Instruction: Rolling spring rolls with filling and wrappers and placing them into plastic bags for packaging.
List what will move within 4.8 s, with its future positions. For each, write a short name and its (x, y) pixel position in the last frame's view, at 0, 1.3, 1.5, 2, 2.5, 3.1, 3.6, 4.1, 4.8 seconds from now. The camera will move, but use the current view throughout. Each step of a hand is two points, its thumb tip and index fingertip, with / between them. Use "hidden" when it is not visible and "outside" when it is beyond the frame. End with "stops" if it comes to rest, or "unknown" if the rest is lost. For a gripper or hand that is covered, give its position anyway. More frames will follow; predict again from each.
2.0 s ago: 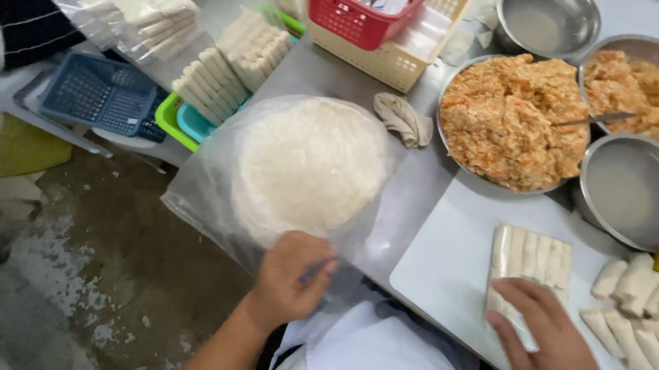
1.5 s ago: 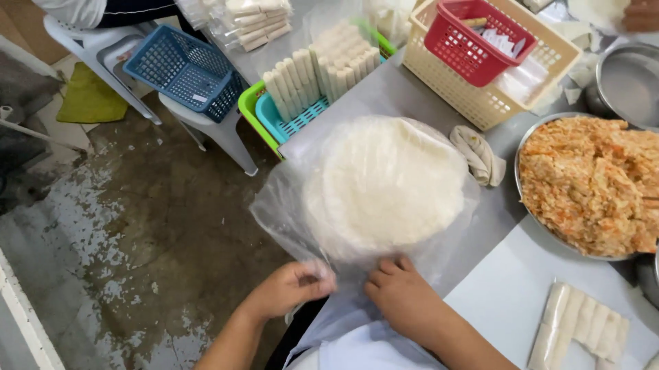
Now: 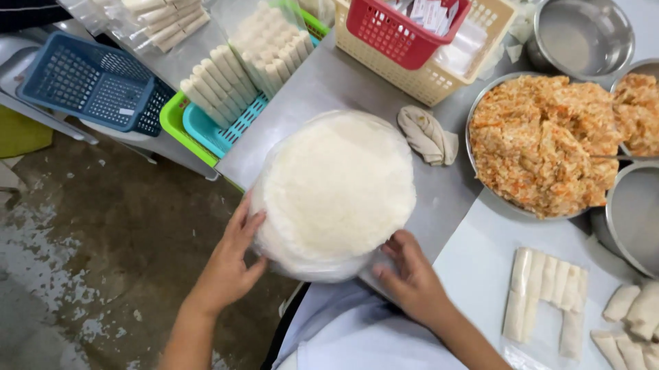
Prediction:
large clear plastic bag of round wrappers: (334, 197) (338, 225) stops
small stack of round wrappers: hidden (363, 234) (336, 194) (350, 201) (368, 204) (369, 206) (374, 209) (367, 216) (353, 173)
single thin spring roll wrapper: hidden hidden hidden hidden hidden hidden (375, 200) (373, 190) (483, 202)
left hand: (266, 256)/(263, 212) (331, 242)/(296, 188) (300, 206)/(285, 181) (338, 265)/(337, 244) (324, 264)/(323, 246) (333, 269)/(329, 249) (330, 266)/(327, 235) (323, 223)/(315, 215) (308, 182)/(305, 157)
right hand: (383, 266)/(393, 229) (404, 190)/(398, 178) (362, 192)/(368, 153) (362, 183)/(366, 155) (352, 254)/(349, 246) (383, 246)/(376, 247) (404, 214)/(396, 211) (412, 199)/(405, 187) (527, 205)/(517, 185)

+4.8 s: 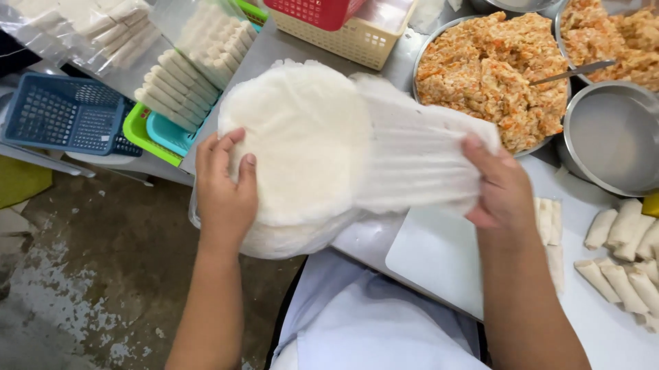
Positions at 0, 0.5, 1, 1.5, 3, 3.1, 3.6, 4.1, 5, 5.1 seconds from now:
small stack of round wrappers: (295, 144) (279, 144) stops
single thin spring roll wrapper: (424, 149) (498, 208) (457, 213) (458, 227) (444, 220) stops
metal fork: (573, 72) (573, 72) (573, 72) (573, 72) (559, 168) (555, 168) (520, 173) (459, 266) (466, 266) (448, 266)
partly filled clear bag of spring rolls: (549, 236) (549, 236) (544, 243) (538, 246) (587, 248) stops
small portion of orange filling: hidden hidden hidden hidden hidden hidden (508, 156) (442, 254) (434, 262) (433, 260)
left hand: (246, 157)/(238, 134) (460, 275)/(470, 221) (414, 268)/(426, 272) (432, 263)/(435, 249) (444, 280)/(438, 274) (454, 292)/(443, 283) (471, 316)/(483, 267) (404, 281)/(398, 265) (426, 281)/(421, 269) (419, 275)/(419, 272)
right hand: (462, 142)/(454, 126) (505, 206)/(485, 184) (560, 293)/(569, 280) (572, 290)/(561, 289) (611, 209)/(582, 178) (605, 210)/(581, 177) (557, 210)/(544, 188) (529, 294)/(512, 276) (512, 288)/(484, 269) (495, 283)/(471, 267)

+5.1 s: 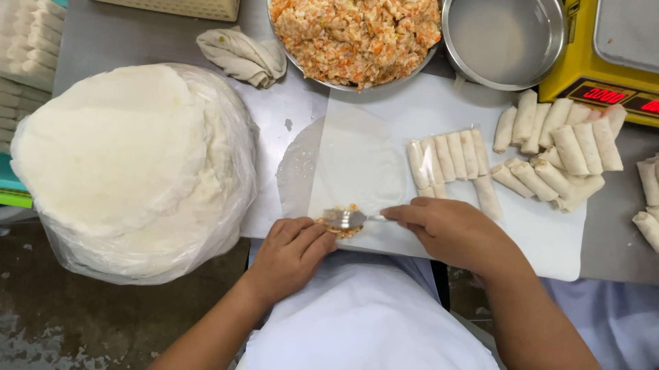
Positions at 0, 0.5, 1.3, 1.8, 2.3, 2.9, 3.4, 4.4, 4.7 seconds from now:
single thin spring roll wrapper: (341, 178) (341, 178) (339, 180) (341, 174) (337, 172) (356, 169) (347, 163) (344, 149) (346, 144)
metal fork: (369, 218) (397, 164) (416, 115) stops
small portion of orange filling: (342, 222) (339, 224) (339, 216) (341, 209) (330, 196) hidden hidden hidden hidden
left hand: (332, 242)/(330, 240) (305, 240)/(320, 239) (333, 223)/(336, 212) (321, 216)/(324, 207) (315, 197)/(298, 189) (340, 210)/(348, 193) (330, 204)/(350, 185) (337, 162)/(336, 159) (343, 167)/(345, 156)
right hand: (411, 223)/(389, 213) (451, 202)/(422, 172) (347, 223)/(349, 211) (358, 203)/(360, 206) (356, 181)/(347, 173) (380, 226)/(364, 196) (358, 218)/(347, 202) (352, 150)/(359, 135) (365, 128)/(369, 117)

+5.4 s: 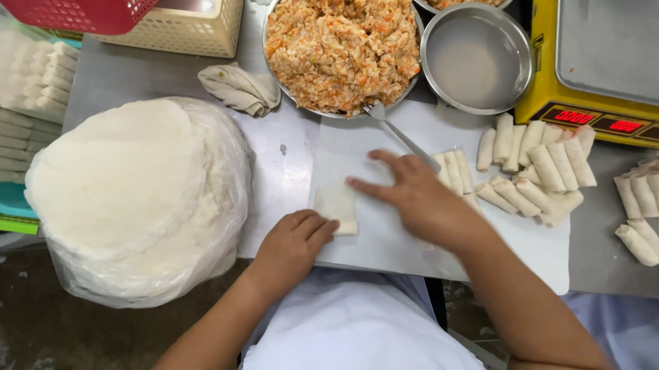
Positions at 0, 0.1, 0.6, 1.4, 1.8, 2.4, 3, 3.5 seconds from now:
single thin spring roll wrapper: (338, 213) (335, 220) (334, 223) (329, 214) (337, 206) (333, 184) (404, 218) (418, 193)
left hand: (327, 234)/(335, 223) (331, 244)/(333, 231) (329, 247)/(329, 235) (327, 227)/(326, 224) (326, 200)/(326, 199) (325, 182)/(325, 181) (318, 230)/(322, 226) (80, 211)/(27, 204)
right hand: (375, 183)/(367, 162) (381, 206)/(337, 191) (385, 215)/(351, 188) (340, 209)/(339, 197) (352, 173)/(345, 159) (332, 161)/(340, 145) (406, 233)/(410, 215) (400, 200)/(410, 172)

